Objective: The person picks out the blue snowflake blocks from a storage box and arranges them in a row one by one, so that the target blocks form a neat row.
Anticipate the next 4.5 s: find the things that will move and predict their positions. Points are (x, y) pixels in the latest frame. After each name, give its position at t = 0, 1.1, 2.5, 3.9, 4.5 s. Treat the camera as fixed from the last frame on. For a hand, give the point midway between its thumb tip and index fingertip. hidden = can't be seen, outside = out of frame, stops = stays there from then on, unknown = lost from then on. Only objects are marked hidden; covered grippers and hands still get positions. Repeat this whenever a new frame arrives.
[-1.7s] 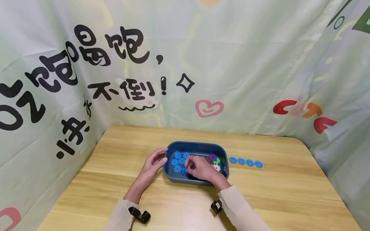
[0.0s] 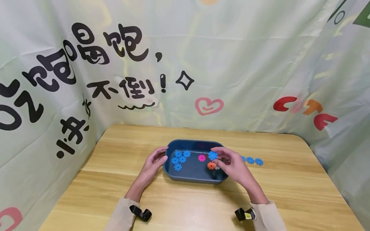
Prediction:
blue snowflake block: (213, 155) (245, 148) (271, 161) (268, 162) (267, 162)
right hand: (216, 157) (249, 148) (274, 162) stops

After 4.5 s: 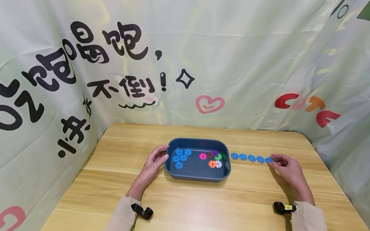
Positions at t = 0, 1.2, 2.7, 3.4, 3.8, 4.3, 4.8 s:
right hand: (275, 160) (250, 148) (194, 153) (192, 157) (191, 157) (192, 157) (194, 154)

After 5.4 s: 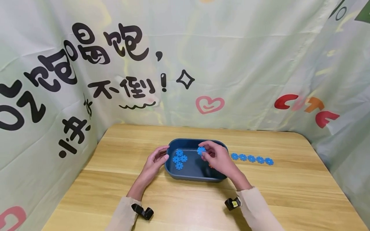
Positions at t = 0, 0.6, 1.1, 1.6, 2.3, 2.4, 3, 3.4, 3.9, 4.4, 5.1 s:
blue snowflake block: (201, 151) (212, 150) (226, 149) (241, 148) (262, 148) (265, 149) (279, 154) (280, 159) (279, 163) stops
right hand: (203, 151) (215, 152) (229, 149) (244, 148) (266, 148) (269, 149) (283, 154) (284, 160) (284, 163) (283, 163) (283, 159)

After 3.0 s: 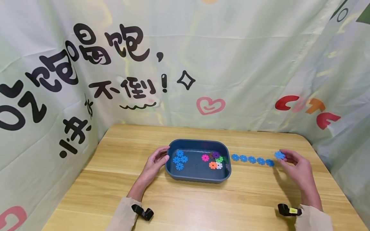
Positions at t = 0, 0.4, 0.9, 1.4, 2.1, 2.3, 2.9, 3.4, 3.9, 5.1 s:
blue snowflake block: (280, 155) (281, 160) (280, 164) stops
right hand: (284, 156) (285, 161) (285, 164) (284, 165) (284, 160) (279, 156) (255, 150) (239, 152) (222, 155) (194, 155)

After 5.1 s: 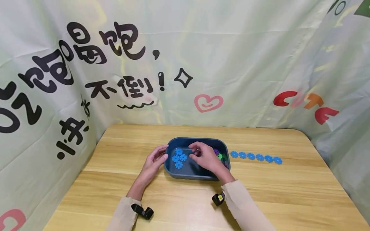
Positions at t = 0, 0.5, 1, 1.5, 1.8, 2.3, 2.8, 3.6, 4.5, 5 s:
blue snowflake block: (183, 157) (183, 157) (183, 157) (183, 158) (183, 159) (184, 159) (185, 156) (195, 152) (215, 151) (230, 149)
right hand: (193, 153) (187, 156) (186, 159) (186, 159) (186, 160) (186, 160) (188, 154) (197, 152) (217, 153) (233, 149)

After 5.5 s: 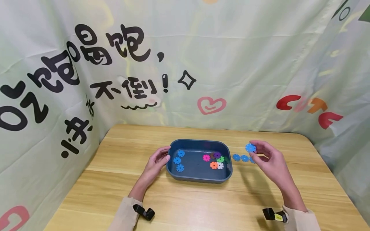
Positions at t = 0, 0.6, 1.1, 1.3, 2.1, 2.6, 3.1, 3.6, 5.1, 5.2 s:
blue snowflake block: (251, 148) (266, 149) (281, 153) (286, 155) (291, 164) stops
right hand: (254, 149) (270, 149) (286, 153) (290, 155) (297, 164) (296, 166) (296, 166) (292, 159) (239, 152) (233, 152)

